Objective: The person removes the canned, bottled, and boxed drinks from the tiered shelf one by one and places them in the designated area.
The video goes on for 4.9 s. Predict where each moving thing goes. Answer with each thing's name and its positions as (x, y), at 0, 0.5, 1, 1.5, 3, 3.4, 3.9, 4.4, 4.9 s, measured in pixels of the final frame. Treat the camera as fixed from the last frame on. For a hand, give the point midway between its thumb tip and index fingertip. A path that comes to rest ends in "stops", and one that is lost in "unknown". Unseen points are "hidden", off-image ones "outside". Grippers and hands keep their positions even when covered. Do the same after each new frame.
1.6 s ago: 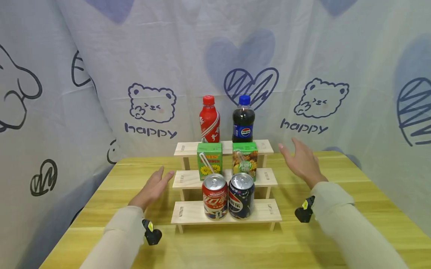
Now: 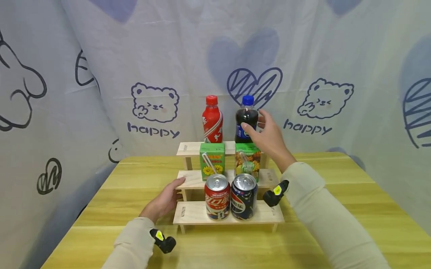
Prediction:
Pepsi bottle with blue cap: (246, 123) (246, 123) (247, 123) (252, 123) (273, 124) (278, 124) (291, 126) (294, 150) (292, 167)
right hand: (248, 117) (244, 119) (244, 119) (249, 119) (268, 120) (275, 119) (287, 121) (291, 143) (289, 161)

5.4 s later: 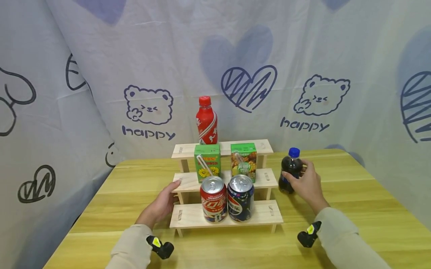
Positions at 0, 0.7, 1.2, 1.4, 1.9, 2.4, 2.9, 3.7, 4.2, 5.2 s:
right hand: (287, 165) (288, 167) (288, 167) (289, 167) (293, 161) (293, 146) (280, 129) (244, 118) (222, 117) (206, 119)

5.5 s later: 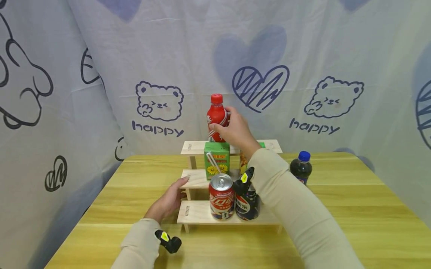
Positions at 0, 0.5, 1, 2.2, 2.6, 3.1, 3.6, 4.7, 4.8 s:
red drink bottle: (217, 122) (221, 121) (233, 123) (265, 123) (272, 124) (278, 123) (286, 124) (315, 127) (316, 129)
right hand: (216, 118) (220, 118) (231, 118) (264, 118) (269, 119) (276, 118) (284, 119) (310, 121) (312, 122)

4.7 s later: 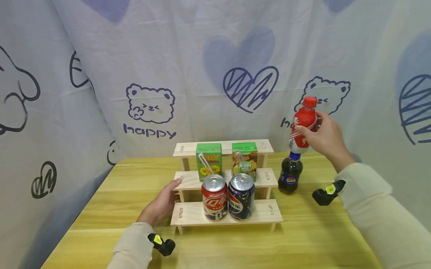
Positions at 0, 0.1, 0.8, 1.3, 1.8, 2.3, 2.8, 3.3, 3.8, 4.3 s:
red drink bottle: (304, 126) (305, 127) (318, 136) (321, 156) (321, 171) (321, 173) (321, 173) (321, 173) (324, 171) (324, 171)
right hand: (299, 120) (301, 121) (313, 128) (316, 148) (315, 163) (315, 165) (316, 167) (317, 172) (290, 173) (261, 164)

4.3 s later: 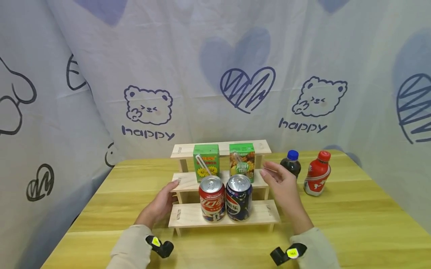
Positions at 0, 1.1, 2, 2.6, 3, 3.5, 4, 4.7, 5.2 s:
green fruit tea carton: (242, 161) (242, 162) (249, 165) (264, 169) (281, 170) (306, 173) (327, 187) (325, 195) (326, 196)
right hand: (259, 164) (246, 156) (252, 159) (266, 162) (283, 163) (309, 167) (326, 181) (324, 188) (324, 188)

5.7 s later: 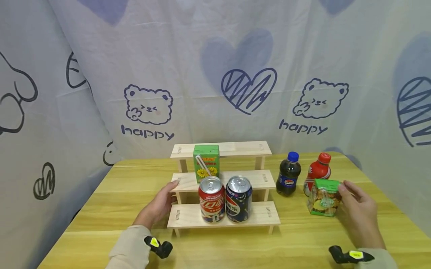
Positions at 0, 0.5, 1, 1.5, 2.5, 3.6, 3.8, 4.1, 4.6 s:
green carton with yellow flowers: (207, 164) (207, 164) (207, 164) (207, 164) (207, 164) (209, 163) (214, 162) (219, 162) (232, 162)
right hand: (334, 181) (337, 169) (313, 163) (270, 160) (218, 154) (212, 154) (216, 154) (222, 155) (234, 154)

